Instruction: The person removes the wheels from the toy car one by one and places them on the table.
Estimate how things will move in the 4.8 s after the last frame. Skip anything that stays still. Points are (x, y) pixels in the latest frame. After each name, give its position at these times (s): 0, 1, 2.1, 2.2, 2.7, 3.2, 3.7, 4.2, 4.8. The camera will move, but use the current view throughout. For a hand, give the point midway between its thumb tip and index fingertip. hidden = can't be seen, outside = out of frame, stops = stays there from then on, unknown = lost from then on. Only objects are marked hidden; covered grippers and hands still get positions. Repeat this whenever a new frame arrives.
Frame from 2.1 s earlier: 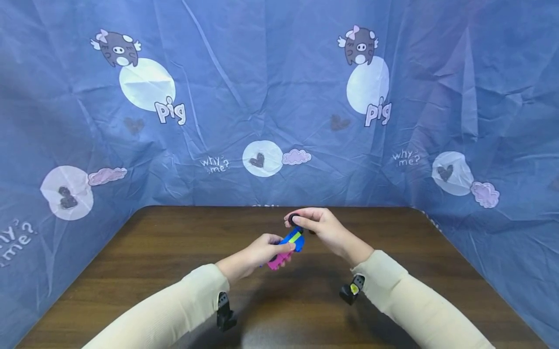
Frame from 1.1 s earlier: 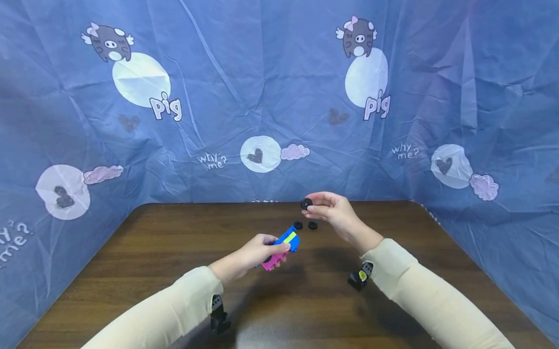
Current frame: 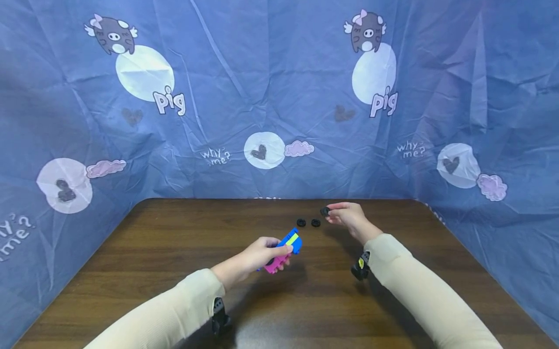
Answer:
blue and pink toy car: (284, 251) (284, 254) (288, 251) (289, 251) (290, 251) (290, 252) (289, 252) (291, 238) (287, 231)
black toy wheel: (325, 211) (332, 222) stops
black toy wheel: (271, 262) (271, 265) (276, 264) (276, 263) (277, 262) (277, 263) (276, 263) (276, 236) (275, 221)
left hand: (288, 247) (289, 251) (293, 248) (293, 248) (294, 247) (295, 248) (294, 248) (286, 239) (280, 223)
right hand: (324, 209) (333, 220) (330, 215) (328, 214) (314, 220) (299, 230) (294, 234) (300, 227) (298, 232)

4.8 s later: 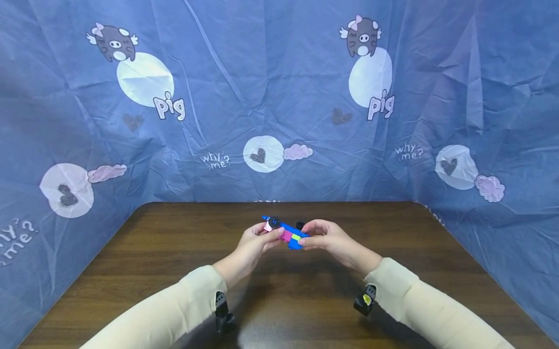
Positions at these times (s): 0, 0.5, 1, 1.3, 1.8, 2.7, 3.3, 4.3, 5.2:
blue and pink toy car: (286, 234) (281, 233) (278, 238) (280, 242) (277, 243) (276, 243) (274, 243) (273, 247) (273, 250)
black toy wheel: (273, 223) (274, 219) (276, 222) (283, 225) (285, 228) (286, 230) (287, 229) (310, 210) (339, 213)
left hand: (279, 226) (281, 223) (279, 226) (282, 229) (282, 233) (282, 235) (279, 234) (276, 236) (276, 239)
right hand: (297, 234) (289, 239) (286, 237) (284, 229) (283, 232) (282, 233) (283, 226) (309, 208) (336, 211)

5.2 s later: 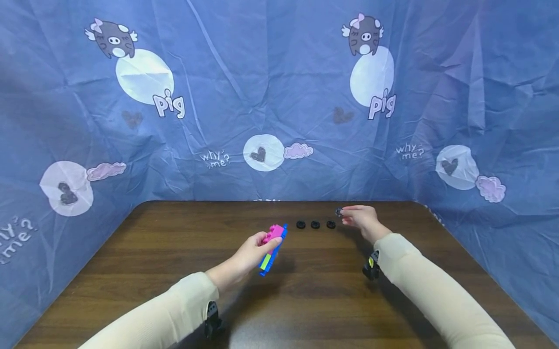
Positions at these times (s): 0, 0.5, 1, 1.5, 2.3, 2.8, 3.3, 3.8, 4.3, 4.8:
blue and pink toy car: (273, 249) (274, 251) (273, 252) (273, 253) (276, 254) (278, 248) (280, 250) (280, 253) (274, 240) (273, 219)
black toy wheel: (339, 212) (346, 220) (347, 225) stops
left hand: (276, 238) (278, 240) (277, 240) (277, 242) (282, 242) (283, 241) (286, 246) (285, 251) (273, 235) (259, 214)
right hand: (336, 210) (343, 217) (345, 222) (348, 222) (348, 221) (334, 217) (305, 217) (287, 237) (286, 230) (285, 213)

